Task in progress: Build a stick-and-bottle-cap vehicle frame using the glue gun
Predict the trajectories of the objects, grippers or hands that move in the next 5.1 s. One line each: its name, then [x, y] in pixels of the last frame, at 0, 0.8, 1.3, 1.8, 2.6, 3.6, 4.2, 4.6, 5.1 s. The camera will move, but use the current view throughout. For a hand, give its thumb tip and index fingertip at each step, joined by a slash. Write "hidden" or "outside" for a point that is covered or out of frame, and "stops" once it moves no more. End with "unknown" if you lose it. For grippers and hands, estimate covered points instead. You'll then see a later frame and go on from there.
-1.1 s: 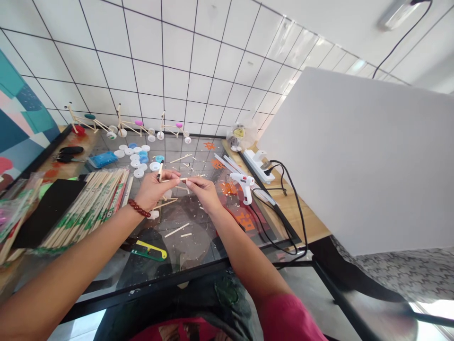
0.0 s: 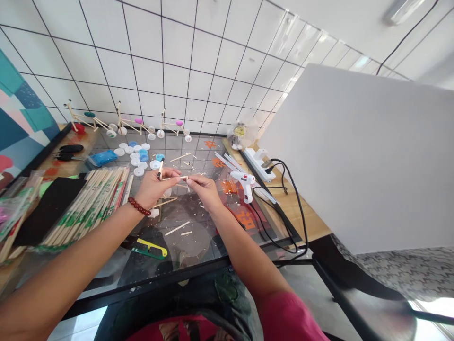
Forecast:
left hand: [183, 178]/[177, 180] [184, 177]/[177, 180] [183, 178]/[177, 181] [183, 178]/[177, 180] [183, 178]/[177, 180] [182, 176]/[177, 177] [184, 178]/[179, 174] stops
right hand: [185, 180]/[183, 179] [185, 180]/[184, 180] [185, 181]/[184, 180] [185, 181]/[183, 180] [185, 181]/[183, 180] [187, 182]/[187, 177] [185, 181]/[186, 179] [185, 181]/[186, 178] [192, 182]/[192, 172]

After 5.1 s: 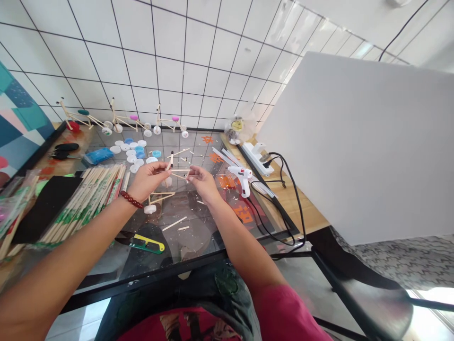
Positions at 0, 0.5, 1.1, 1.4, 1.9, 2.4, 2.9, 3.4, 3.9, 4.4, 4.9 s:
triangular stick axle with two bottle-cap wheels: [157, 200] [157, 200] [157, 200] [157, 200] [157, 200] [157, 200] [157, 200] [156, 198] [156, 196] [159, 199] [173, 203]
left hand: [177, 172]/[173, 167] [179, 174]/[174, 169] [174, 177]/[173, 164] [170, 177]/[172, 162] [172, 178]/[170, 160] [143, 166]/[140, 157] [158, 209]/[153, 182] [157, 214]/[147, 177] [155, 211]/[143, 172] [158, 208]/[145, 175] [166, 204]/[167, 198]
right hand: [188, 177]/[188, 168] [197, 171]/[197, 163] [196, 171]/[196, 163] [195, 172]/[195, 164] [194, 172]/[194, 164] [195, 169]/[195, 163] [196, 171]/[191, 169] [169, 203]/[164, 196] [165, 202]/[159, 190] [169, 191]/[170, 190] [169, 195]/[168, 185]

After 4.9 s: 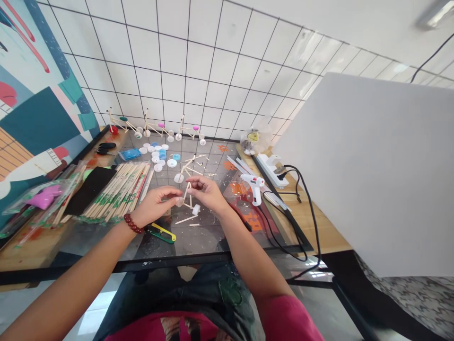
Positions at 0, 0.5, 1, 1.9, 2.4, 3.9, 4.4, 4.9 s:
triangular stick axle with two bottle-cap wheels: [188, 199] [185, 198] [181, 195] [163, 184] [177, 212] [178, 232] [187, 226] [195, 221]
red-handled pliers: [238, 213] [238, 213] [238, 213] [227, 206] [226, 210] [213, 235] [220, 223] [223, 219]
left hand: [182, 198]/[183, 195] [183, 203]/[180, 206] [183, 194]/[181, 193] [165, 171]/[164, 173] [190, 195]/[188, 204] [199, 211]/[189, 217] unknown
right hand: [185, 190]/[185, 182] [183, 192]/[184, 184] [181, 195]/[183, 194] [220, 203]/[223, 202] [233, 217]/[235, 224] [226, 257]/[225, 250] [231, 245]/[220, 208] [240, 237]/[226, 217]

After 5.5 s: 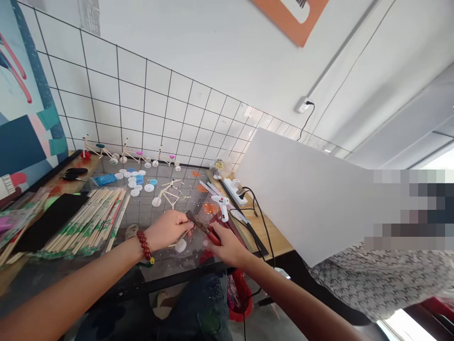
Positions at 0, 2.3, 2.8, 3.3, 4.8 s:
triangular stick axle with two bottle-cap wheels: [180, 238] [171, 216] [169, 216] [168, 224] [173, 219]
red-handled pliers: [205, 229] [202, 207] [197, 218] [192, 220] [199, 229]
left hand: [195, 223]/[189, 236] [188, 204]/[182, 211] [180, 199]/[177, 207] [179, 211]/[178, 219] [181, 215]/[181, 223]
right hand: [205, 244]/[208, 238] [199, 227]/[196, 217] [194, 225]/[204, 218] [192, 213]/[189, 211] [182, 210]/[182, 213]

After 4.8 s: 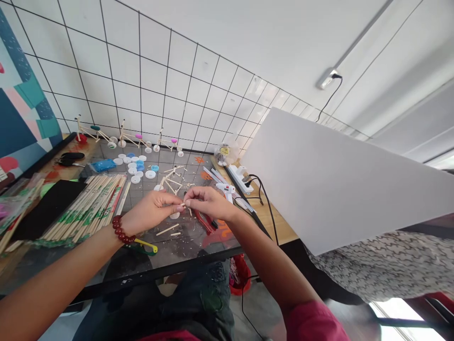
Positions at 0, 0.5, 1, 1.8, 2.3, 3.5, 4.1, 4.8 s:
triangular stick axle with two bottle-cap wheels: [175, 210] [174, 216] [171, 221] [174, 228] hidden [174, 217] [177, 233] [197, 204]
red-handled pliers: [204, 221] [197, 210] [203, 210] [201, 217] [204, 215] [214, 227] stops
right hand: [184, 201]/[185, 204] [199, 224]/[204, 220] [208, 230]/[204, 224] [212, 247]/[202, 232] [208, 230]/[204, 225] [184, 216]/[182, 214] [180, 222]/[177, 210] [200, 192]/[197, 189]

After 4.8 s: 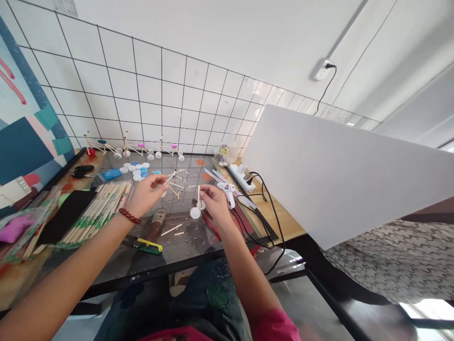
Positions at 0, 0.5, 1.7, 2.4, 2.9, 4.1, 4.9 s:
stick frame with one bottle-cap wheel: [171, 184] [174, 185] [165, 190] stops
triangular stick axle with two bottle-cap wheels: [197, 204] [192, 187] [180, 194] stops
left hand: [171, 185]/[167, 180] [180, 186]/[176, 183] [170, 187]/[166, 189] stops
right hand: [199, 192]/[196, 189] [190, 177]/[189, 175] [182, 189]/[180, 188] [180, 193]/[179, 194] [179, 192]/[177, 192] [178, 193]/[175, 192] [177, 192]/[176, 187]

